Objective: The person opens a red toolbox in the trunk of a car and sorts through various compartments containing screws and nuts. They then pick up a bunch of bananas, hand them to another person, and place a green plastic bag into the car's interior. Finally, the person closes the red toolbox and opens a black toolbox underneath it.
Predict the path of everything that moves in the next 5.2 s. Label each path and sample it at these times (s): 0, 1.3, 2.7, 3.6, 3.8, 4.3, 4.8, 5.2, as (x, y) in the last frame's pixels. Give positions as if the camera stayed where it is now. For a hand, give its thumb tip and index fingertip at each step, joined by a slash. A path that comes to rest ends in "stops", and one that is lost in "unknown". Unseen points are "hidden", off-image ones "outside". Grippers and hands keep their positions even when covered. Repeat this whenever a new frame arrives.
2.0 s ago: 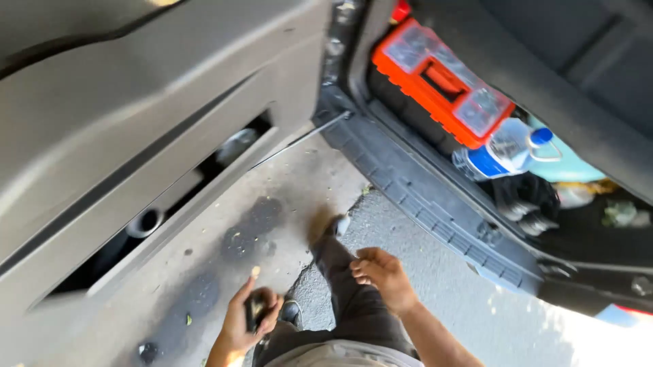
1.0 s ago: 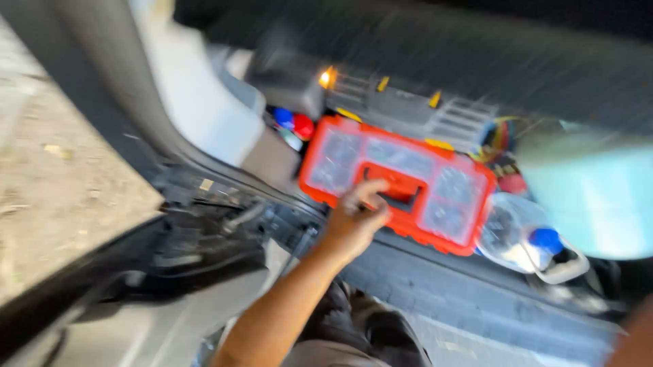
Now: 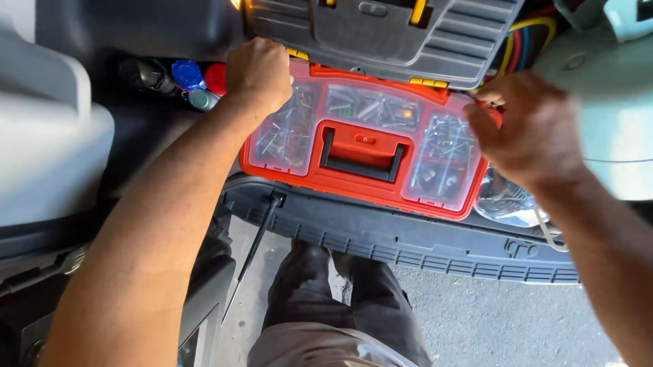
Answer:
red plastic toolbox: (365, 138) (362, 144) (357, 157) (358, 153) (355, 156) (356, 154) (359, 147) (359, 140)
clear plastic toolbox lid: (371, 108) (368, 116) (363, 132) (361, 134) (356, 137) (359, 135) (364, 127) (369, 117)
left hand: (278, 78)/(276, 76) (292, 73)/(280, 72) (297, 88)/(277, 86) (323, 74)/(294, 83) (315, 77)/(279, 80) (310, 72)/(280, 78) (300, 66)/(273, 60) (298, 89)/(279, 75)
right hand: (479, 93)/(484, 90) (437, 106)/(445, 107) (428, 97)/(448, 112) (419, 107)/(437, 108) (414, 102)/(444, 108) (412, 98)/(450, 108) (438, 95)/(463, 116) (440, 109)/(460, 116)

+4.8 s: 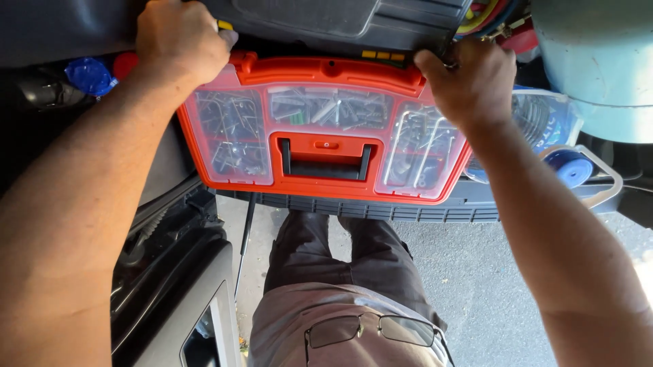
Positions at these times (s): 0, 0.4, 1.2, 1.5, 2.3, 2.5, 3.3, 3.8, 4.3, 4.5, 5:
clear plastic toolbox lid: (330, 108) (329, 104) (326, 114) (296, 233) (290, 282) (293, 272) (295, 270) (297, 270) (296, 272) (293, 271) (289, 273)
left hand: (238, 31)/(202, 28) (239, 75)/(211, 60) unknown
right hand: (420, 52)/(451, 81) (418, 83)/(444, 88) (420, 99)/(462, 105) (448, 253)/(458, 243) (290, 176)/(273, 162) (289, 187)/(259, 167) (284, 185)/(256, 168) (298, 199)/(249, 186) (275, 153)/(264, 164) (266, 138)/(280, 155) (261, 135)/(255, 148)

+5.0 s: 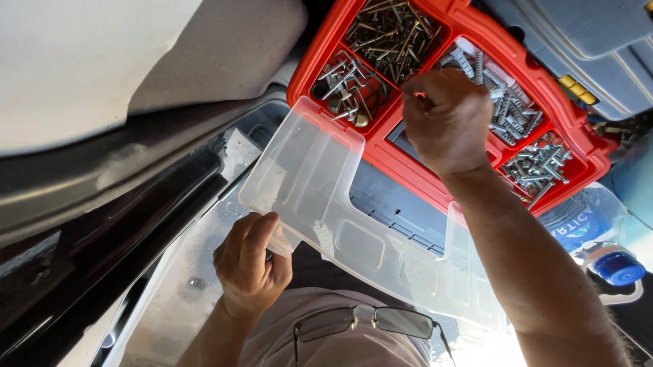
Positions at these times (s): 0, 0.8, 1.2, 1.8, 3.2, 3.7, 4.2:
dark metal flare nut: hidden hidden hidden hidden (396, 136) (402, 149) (408, 128)
left hand: (267, 226)/(273, 217) (269, 225)/(272, 216) (265, 230)/(273, 216) (256, 237)/(272, 216) (274, 225)/(271, 219) stops
right hand: (417, 87)/(399, 97) (390, 102)/(379, 104) (389, 112)/(375, 110) (400, 76)/(380, 90) (392, 148)/(397, 125) (397, 152)/(404, 138) (420, 135)/(397, 130)

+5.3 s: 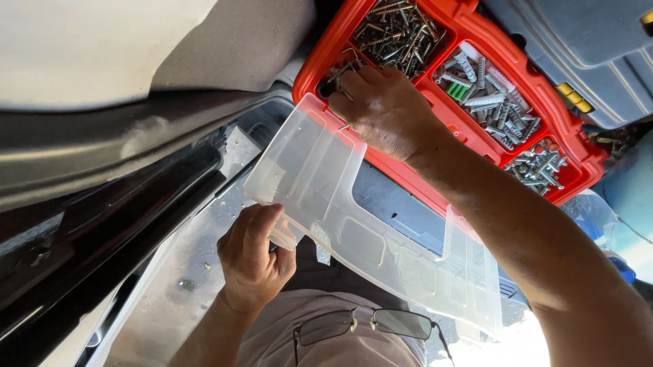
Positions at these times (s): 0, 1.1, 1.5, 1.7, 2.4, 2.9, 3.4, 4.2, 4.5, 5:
clear plastic toolbox lid: (377, 249) (380, 251) (378, 248) (378, 248) (390, 241) (389, 254) stops
dark metal flare nut: hidden (389, 102) (395, 102) (394, 104) (506, 185) (479, 237) (492, 257) (445, 262) (440, 257) (435, 254)
left hand: (267, 224)/(276, 210) (269, 224)/(278, 211) (272, 224)/(279, 211) (274, 223)/(278, 211) (286, 220)/(299, 193) (355, 126)/(348, 120) (349, 128)/(351, 119) (347, 109)/(357, 106) (361, 109)/(364, 98) (348, 114)/(362, 108)
right hand: (357, 90)/(352, 105) (385, 104)/(395, 98) (389, 102)/(392, 99) (385, 102)/(394, 100) (470, 197)/(515, 174) (461, 247)/(474, 222) (472, 262)/(489, 244) (433, 266)/(446, 250) (428, 263)/(440, 246) (423, 259)/(433, 241)

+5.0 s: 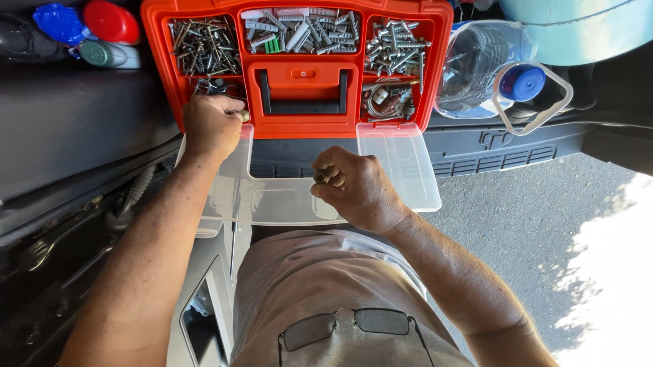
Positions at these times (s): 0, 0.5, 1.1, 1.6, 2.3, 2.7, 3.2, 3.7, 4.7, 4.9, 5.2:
dark metal flare nut: (321, 176) (325, 175) (324, 174) (327, 178) (325, 175) (324, 171) (274, 209) hidden hidden hidden hidden
brass flare nut: (243, 115) hidden hidden hidden (219, 105) (150, 130) hidden hidden hidden hidden hidden
black car key: hidden hidden hidden hidden (206, 150) (150, 183) (264, 256) (257, 267) hidden hidden hidden
left hand: (239, 117)/(247, 105) (247, 120)/(242, 111) (243, 115)/(235, 111) (247, 115)/(244, 116) (214, 105)/(223, 93) (148, 135)/(162, 119) (267, 204)/(280, 206) (263, 215)/(270, 219) (259, 217)/(268, 222) (260, 218)/(271, 213) (263, 212)/(275, 208)
right hand: (312, 186)/(315, 168) (316, 185)/(318, 168) (320, 185)/(321, 170) (322, 186)/(322, 171) (319, 187)/(319, 172) (320, 186)/(319, 166) (267, 221)/(265, 206) (228, 124)/(213, 116) (231, 87)/(227, 101) (213, 105)/(198, 108) (257, 212)/(245, 195)

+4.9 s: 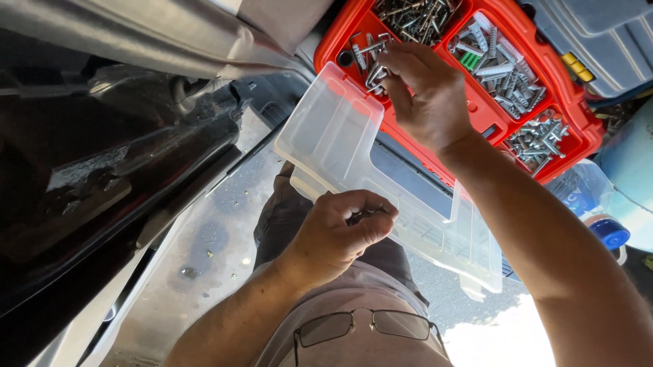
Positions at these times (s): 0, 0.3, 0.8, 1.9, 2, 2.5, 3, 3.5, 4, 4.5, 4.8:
clear plastic toolbox lid: (390, 198) (390, 198) (390, 198) (390, 198) (390, 198) (390, 198) (390, 198) (390, 198) (390, 198) (390, 212) (388, 208)
dark metal flare nut: hidden hidden (433, 193) (424, 215) (424, 214) (427, 205) (445, 172) (433, 168) (432, 153) (393, 95) hidden
brass flare nut: hidden hidden (376, 210) (402, 218) (402, 218) (405, 210) (395, 174) (368, 109) (353, 72) stops
black car key: hidden hidden (354, 222) (369, 229) (369, 228) (372, 218) (356, 189) hidden hidden hidden hidden
left hand: (390, 222)/(393, 221) (391, 216)/(394, 217) (378, 233)/(394, 200) (405, 230)/(409, 194) (404, 230)/(410, 192) (409, 219)/(412, 180) (411, 188)/(410, 158) (350, 81)/(361, 74) (335, 108)/(339, 87) (316, 151)/(281, 117) (310, 150)/(280, 119)
right hand: (391, 74)/(383, 66) (395, 216)/(392, 191) (421, 199)/(429, 181) (411, 225)/(426, 200) (411, 225)/(426, 198) (414, 213)/(428, 189) (445, 185)/(442, 166) (431, 176)/(430, 163) (430, 162)/(428, 153) (395, 97)/(394, 91) (371, 32)/(365, 35)

